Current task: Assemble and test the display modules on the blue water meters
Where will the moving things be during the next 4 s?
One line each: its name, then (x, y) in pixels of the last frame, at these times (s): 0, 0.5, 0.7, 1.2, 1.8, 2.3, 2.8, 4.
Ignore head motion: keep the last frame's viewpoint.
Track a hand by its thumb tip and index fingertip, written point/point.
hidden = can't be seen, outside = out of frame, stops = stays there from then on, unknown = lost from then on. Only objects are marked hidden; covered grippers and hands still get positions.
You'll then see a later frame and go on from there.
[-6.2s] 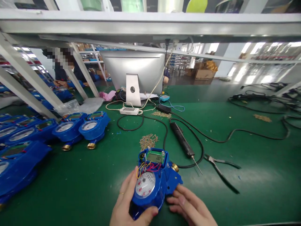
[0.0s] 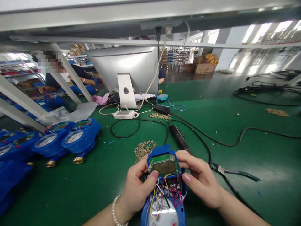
blue water meter: (164, 201) (168, 206) (169, 208) stops
green LCD display module in blue holder: (163, 165) (164, 168) (160, 173) (158, 174) (159, 174) (158, 175) (159, 173) (141, 156)
left hand: (159, 170)/(163, 163) (161, 180)/(165, 167) (161, 184)/(168, 169) (163, 183)/(166, 171) (163, 182)/(165, 170) (149, 184)/(162, 163) (149, 178)/(164, 166) (134, 161)/(152, 161)
right hand: (183, 174)/(170, 155) (183, 173)/(170, 161) (180, 178)/(168, 167) (178, 179)/(168, 168) (178, 178)/(166, 168) (178, 177)/(167, 167) (177, 175)/(166, 166) (177, 183)/(169, 183)

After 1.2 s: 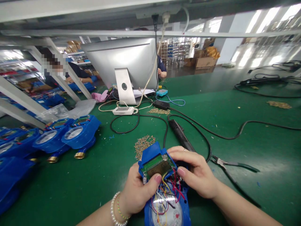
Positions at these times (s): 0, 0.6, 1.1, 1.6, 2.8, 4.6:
blue water meter: (165, 198) (165, 197) (164, 198) (165, 198) (165, 198) (167, 181)
green LCD display module in blue holder: (157, 166) (157, 166) (157, 167) (157, 165) (140, 150) hidden
left hand: (162, 174)/(165, 163) (161, 174)/(164, 162) (148, 175)/(161, 156) (148, 170)/(163, 159) (133, 154)/(150, 154) unknown
right hand: (177, 170)/(166, 159) (177, 169)/(165, 160) (177, 168)/(165, 159) (176, 166)/(165, 158) (176, 174)/(168, 174) (180, 165)/(177, 178)

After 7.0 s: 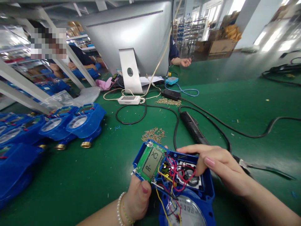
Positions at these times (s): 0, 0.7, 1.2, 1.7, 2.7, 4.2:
blue water meter: (186, 196) (186, 196) (184, 197) (184, 199) (185, 196) (187, 209)
green LCD display module in blue holder: (150, 161) (152, 162) (152, 160) (151, 160) (151, 162) (168, 171)
left hand: (146, 182)/(162, 154) (150, 180)/(164, 152) (151, 180)/(167, 152) (154, 177)/(167, 152) (155, 173)/(167, 155) (167, 184)/(173, 159)
right hand: (202, 159)/(196, 179) (202, 156)/(196, 179) (203, 156)/(199, 180) (203, 156)/(197, 179) (202, 156)/(199, 179) (204, 199)/(198, 191)

